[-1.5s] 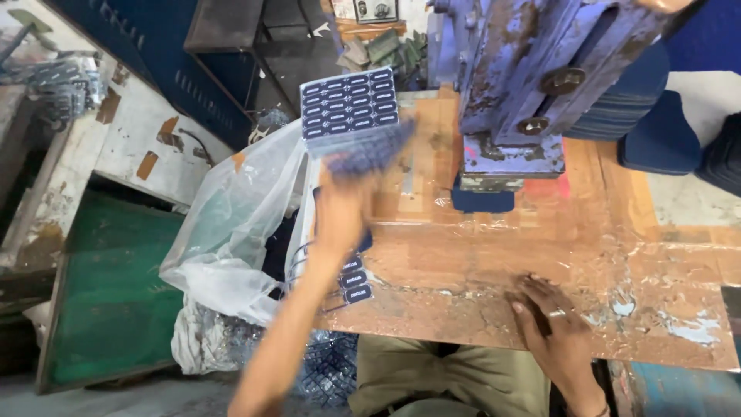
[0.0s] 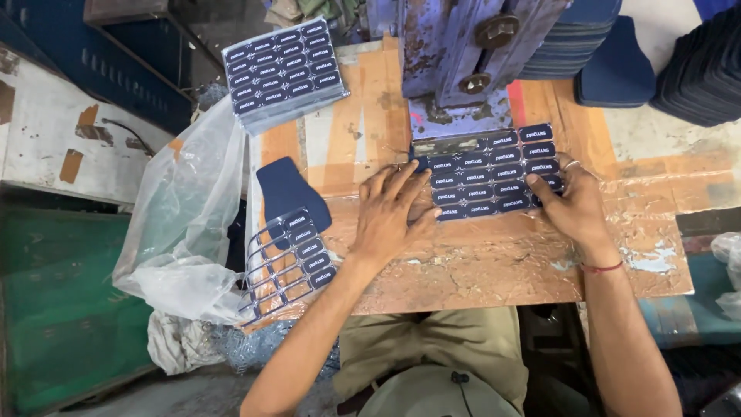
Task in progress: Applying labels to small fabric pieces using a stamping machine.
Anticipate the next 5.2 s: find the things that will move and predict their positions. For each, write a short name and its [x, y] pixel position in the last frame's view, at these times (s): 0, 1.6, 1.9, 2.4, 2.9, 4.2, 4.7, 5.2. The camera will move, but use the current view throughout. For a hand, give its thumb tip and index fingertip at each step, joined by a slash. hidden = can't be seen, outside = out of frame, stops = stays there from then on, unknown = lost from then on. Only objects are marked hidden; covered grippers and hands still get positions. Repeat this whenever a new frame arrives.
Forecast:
nearly full navy label sheet: [489, 176] [482, 173] [482, 173] [482, 173] [482, 173] [339, 232] [315, 235] [315, 235]
mostly used label sheet: [287, 264] [388, 274] [385, 282] [514, 255] hidden [594, 238] stops
navy fabric piece: [289, 195] [417, 206] [407, 208] [357, 220] hidden hidden hidden hidden
navy fabric piece: [417, 162] [417, 162] [417, 162] [417, 162] [417, 162] [256, 210] [262, 203] [262, 203]
navy fabric piece: [616, 66] [616, 66] [616, 66] [616, 66] hidden [464, 193] [446, 159] [446, 157]
left hand: [436, 212]/[426, 171] [414, 221]/[415, 214] [420, 224]/[417, 216] [379, 229]/[376, 213] [268, 198]/[221, 183] [342, 218]/[301, 181] [439, 209]/[428, 167] [440, 208]/[427, 168]
right hand: [530, 176]/[533, 163] [437, 245]/[435, 219] [429, 260]/[424, 250] [572, 219]/[573, 214] unknown

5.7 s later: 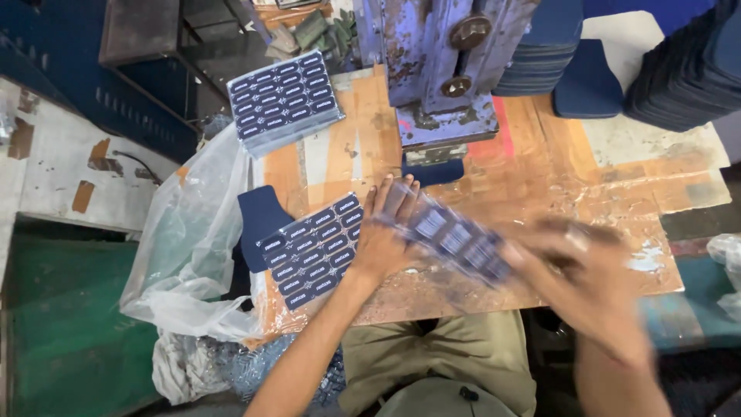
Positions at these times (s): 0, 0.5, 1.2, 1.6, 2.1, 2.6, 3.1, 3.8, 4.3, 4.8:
nearly full navy label sheet: [315, 250] [315, 250] [315, 250] [315, 250] [298, 261] [438, 258] [513, 299] [544, 226] [584, 226] [584, 226]
mostly used label sheet: [446, 235] [398, 182] [392, 186] [393, 186] [390, 182] [390, 182] [390, 182] [390, 182] [412, 191] [303, 265]
navy fabric piece: [263, 222] [263, 222] [263, 222] [263, 222] [232, 231] [381, 217] [384, 232] hidden hidden hidden
navy fabric piece: [434, 171] [436, 166] [435, 169] [439, 168] [434, 171] [434, 171] [434, 171] [434, 171] [444, 160] [305, 199]
navy fabric piece: [587, 81] [587, 81] [587, 81] [587, 81] [587, 81] [587, 81] [587, 81] [587, 81] [587, 81] [524, 117]
left hand: [430, 227]/[414, 183] [423, 216]/[412, 181] [414, 212]/[409, 181] [415, 212]/[409, 182] [257, 254]/[236, 245] [396, 222]/[394, 224] [394, 230]/[385, 221] [340, 192]/[288, 156] [411, 172]/[400, 152] [302, 243]/[293, 244]
right hand: [502, 250]/[496, 230] [453, 199]/[452, 172] [447, 202]/[450, 174] [447, 202]/[450, 175] [484, 255]/[483, 231] [467, 234]/[474, 224] [543, 273]/[548, 271] [597, 213]/[609, 216] [610, 128]/[636, 88] unknown

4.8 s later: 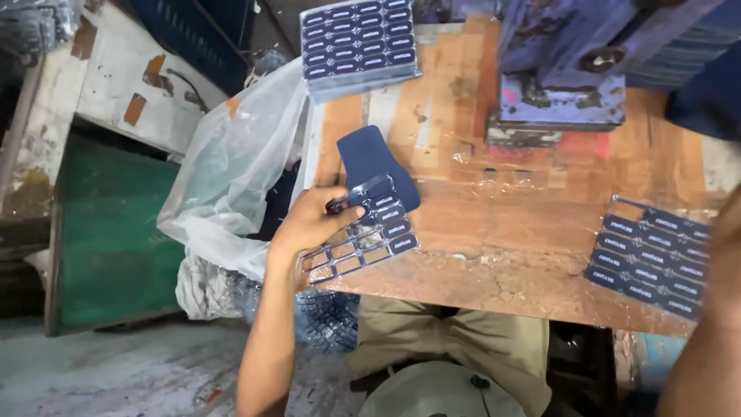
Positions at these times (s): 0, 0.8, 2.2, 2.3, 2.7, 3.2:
nearly full navy label sheet: [651, 257] [651, 257] [564, 176] stops
mostly used label sheet: [357, 235] [344, 217] stops
navy fabric piece: [376, 169] [358, 158] stops
navy fabric piece: [629, 133] [511, 165] [483, 161] stops
left hand: [361, 213]/[350, 211] [500, 215]/[499, 170] stops

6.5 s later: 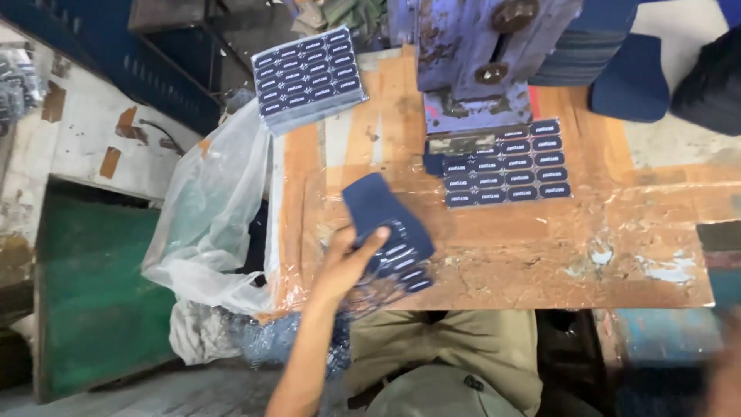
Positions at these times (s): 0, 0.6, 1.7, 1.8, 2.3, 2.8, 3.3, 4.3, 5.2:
nearly full navy label sheet: [506, 166] [506, 166] [506, 166] [506, 166] [472, 186] [387, 223] [321, 220] stops
mostly used label sheet: [380, 272] [399, 266] [559, 235] [560, 237] [603, 237] [603, 237] [603, 237] [653, 262] [416, 166]
navy fabric piece: [386, 218] [401, 207] hidden hidden hidden hidden hidden hidden hidden
navy fabric piece: [434, 162] [434, 162] [434, 162] [434, 162] [408, 148] [334, 186] [278, 180] stops
navy fabric piece: [631, 81] [631, 81] [631, 81] [631, 81] [631, 81] [549, 126] [474, 166] [453, 164] [458, 159]
left hand: [382, 232]/[385, 231] [407, 202]/[407, 210] [330, 186]/[289, 160] [397, 181]/[361, 142] [424, 185]/[414, 180] [331, 211]/[341, 219] [364, 199]/[344, 160] [446, 210]/[438, 172] [454, 223]/[443, 191]

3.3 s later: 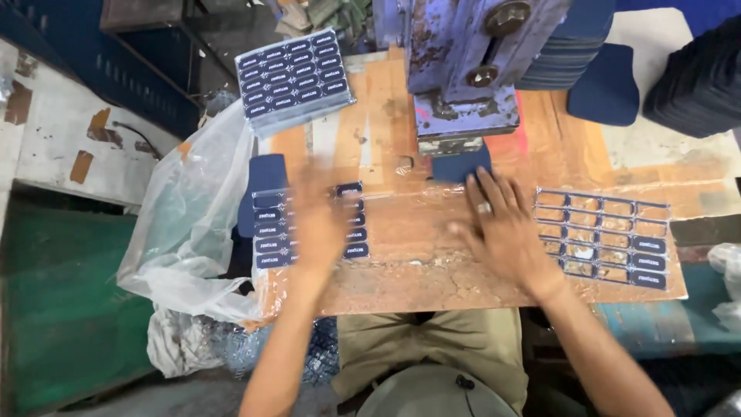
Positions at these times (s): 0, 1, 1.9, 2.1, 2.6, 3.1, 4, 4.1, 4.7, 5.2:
nearly full navy label sheet: [308, 225] [308, 225] [308, 225] [308, 225] [308, 225] [308, 225] [364, 288] [411, 270] [429, 341] [565, 214]
mostly used label sheet: [602, 237] [632, 250] [402, 165] [401, 164] [397, 155] [399, 154] [390, 151] stops
navy fabric piece: [263, 189] [263, 189] [263, 189] [263, 189] [263, 189] [263, 189] [333, 241] [365, 220] [404, 229] [251, 215]
navy fabric piece: [461, 164] [439, 162] [444, 156] [444, 156] [445, 154] [444, 154] [434, 156] stops
left hand: [350, 200]/[328, 161] [433, 208]/[424, 170] [442, 222]/[430, 190] [443, 228]/[433, 193] [435, 207]/[421, 168] [436, 208]/[421, 168] [351, 290]/[350, 275] [372, 267]/[369, 262] [408, 203]/[389, 186] [319, 223]/[314, 206]
right hand: [452, 225]/[472, 178] [687, 287]/[695, 288] [462, 186]/[464, 168] [460, 179]/[463, 161] [455, 177]/[460, 159] [453, 178]/[459, 161] [441, 282]/[440, 209] [450, 259]/[448, 233] [460, 376]/[445, 374] [611, 209]/[622, 199]

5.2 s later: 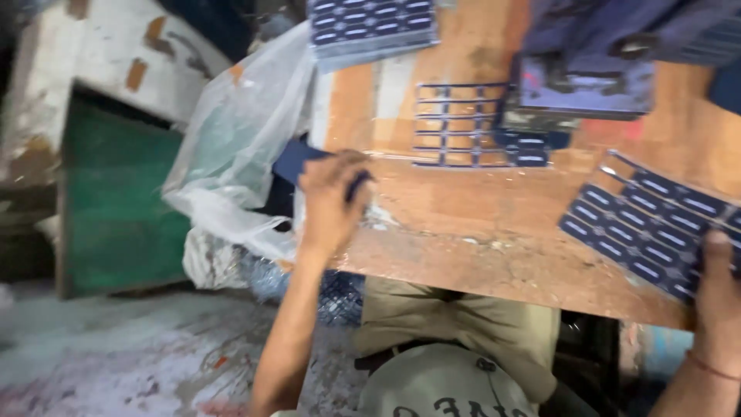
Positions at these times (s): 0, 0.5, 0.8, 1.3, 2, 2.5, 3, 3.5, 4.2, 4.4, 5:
nearly full navy label sheet: [651, 232] [686, 250] [715, 252] [715, 252] [715, 252] outside [583, 130] stops
mostly used label sheet: [478, 125] [472, 125] [501, 139] [360, 194] [341, 193] [341, 193] [341, 193] [341, 193] [341, 193] [341, 193] [384, 227]
navy fabric piece: [533, 139] [533, 139] [528, 133] [380, 166] [366, 159] [366, 159] [366, 159] [366, 159] [366, 159] [366, 159] [425, 192]
navy fabric piece: outside outside outside [619, 161] [527, 134] [519, 134] [493, 130] [491, 134] [489, 133] [494, 129] [494, 127]
left hand: [371, 187]/[370, 168] [491, 162]/[486, 109] [492, 144]/[480, 132] [357, 221]/[342, 193] [504, 189]/[501, 144] [501, 189]/[496, 144] [499, 190]/[491, 143] [501, 188]/[495, 146] [499, 190]/[496, 148] [503, 185]/[499, 144] [434, 206]/[425, 196]
right hand: [704, 236]/[719, 227] [736, 251]/outside [738, 123]/outside [656, 229]/[682, 221] [521, 187]/[530, 156] outside [615, 145]/[620, 137] [613, 145]/[616, 137] [612, 144]/[617, 135] [618, 142]/[622, 140] [533, 228]/[533, 210]

